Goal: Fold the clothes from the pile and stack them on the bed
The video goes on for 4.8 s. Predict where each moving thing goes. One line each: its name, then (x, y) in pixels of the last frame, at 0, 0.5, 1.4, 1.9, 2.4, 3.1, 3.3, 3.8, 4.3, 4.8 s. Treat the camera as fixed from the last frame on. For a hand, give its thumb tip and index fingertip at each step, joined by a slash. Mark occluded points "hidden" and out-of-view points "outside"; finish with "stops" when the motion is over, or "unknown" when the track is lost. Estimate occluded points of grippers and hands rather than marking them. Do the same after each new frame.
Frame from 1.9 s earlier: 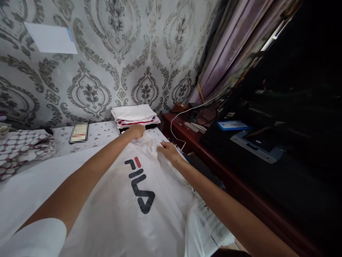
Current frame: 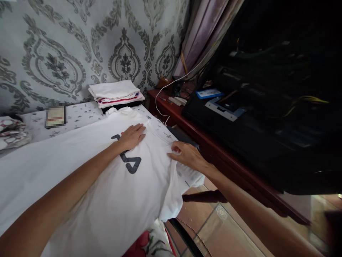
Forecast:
white FILA T-shirt: (94, 182) (93, 185) (97, 188) (89, 187) (85, 184) (93, 172) (94, 171) (90, 174) (90, 175) (84, 176)
left hand: (145, 134)/(145, 129) (143, 137)/(144, 130) (93, 213)/(95, 185) outside (5, 158)/outside (26, 136)/(31, 131) (28, 127)/(27, 122) (24, 148)/(26, 145) (1, 147)/outside outside
right hand: (170, 153)/(173, 153) (175, 157)/(172, 152) (114, 190)/(102, 180) (91, 161)/(85, 160) (38, 150)/(24, 141) (37, 147)/(27, 145) (37, 147)/(29, 146) (41, 145)/(29, 146) (10, 153)/(15, 150) outside/(2, 146)

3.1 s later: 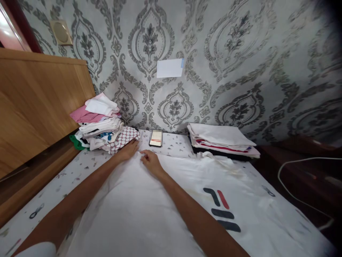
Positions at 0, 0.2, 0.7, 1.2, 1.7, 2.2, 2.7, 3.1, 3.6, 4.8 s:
white FILA T-shirt: (166, 211) (166, 209) (166, 211) (166, 212) (167, 213) (164, 210) (167, 200) (163, 198) (167, 208) (168, 208)
left hand: (138, 145)/(140, 141) (141, 139)/(141, 135) (135, 153)/(137, 151) (130, 147)/(125, 148) (118, 170)/(122, 166) (106, 180)/(106, 180) (138, 155)/(140, 153) (149, 153)/(148, 153) (141, 152)/(138, 151) (157, 179)/(158, 166)
right hand: (143, 157)/(139, 152) (143, 157)/(139, 154) (144, 157)/(138, 153) (130, 153)/(131, 151) (128, 144)/(129, 147) (124, 149)/(123, 150) (150, 150)/(148, 149) (152, 148)/(149, 147) (219, 164)/(216, 156) (216, 175)/(217, 163)

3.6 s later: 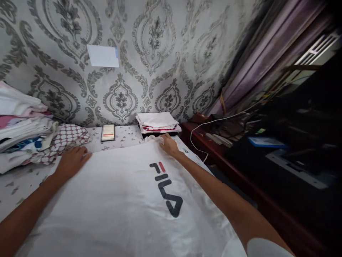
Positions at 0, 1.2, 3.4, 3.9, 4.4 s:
white FILA T-shirt: (128, 194) (129, 194) hidden (125, 224) (131, 223)
left hand: (90, 153)/(86, 154) (111, 174)/(112, 161) unknown
right hand: (159, 143)/(157, 137) (158, 151)/(158, 142) unknown

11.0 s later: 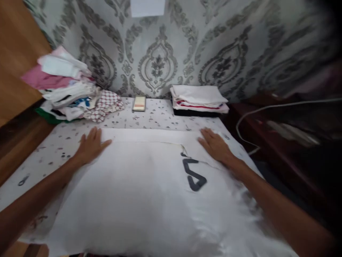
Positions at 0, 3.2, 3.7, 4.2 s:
white FILA T-shirt: (152, 178) (145, 170) (159, 170) (163, 172)
right hand: (199, 138)/(200, 130) (248, 177)/(248, 170) (297, 212)/(279, 204) (284, 215)/(273, 201)

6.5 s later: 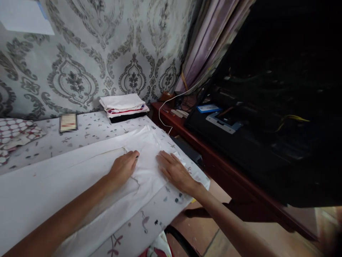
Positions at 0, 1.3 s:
left hand: (136, 158)/(139, 159) (131, 164)/(131, 166)
right hand: (160, 166)/(154, 156) (159, 144)/(158, 143)

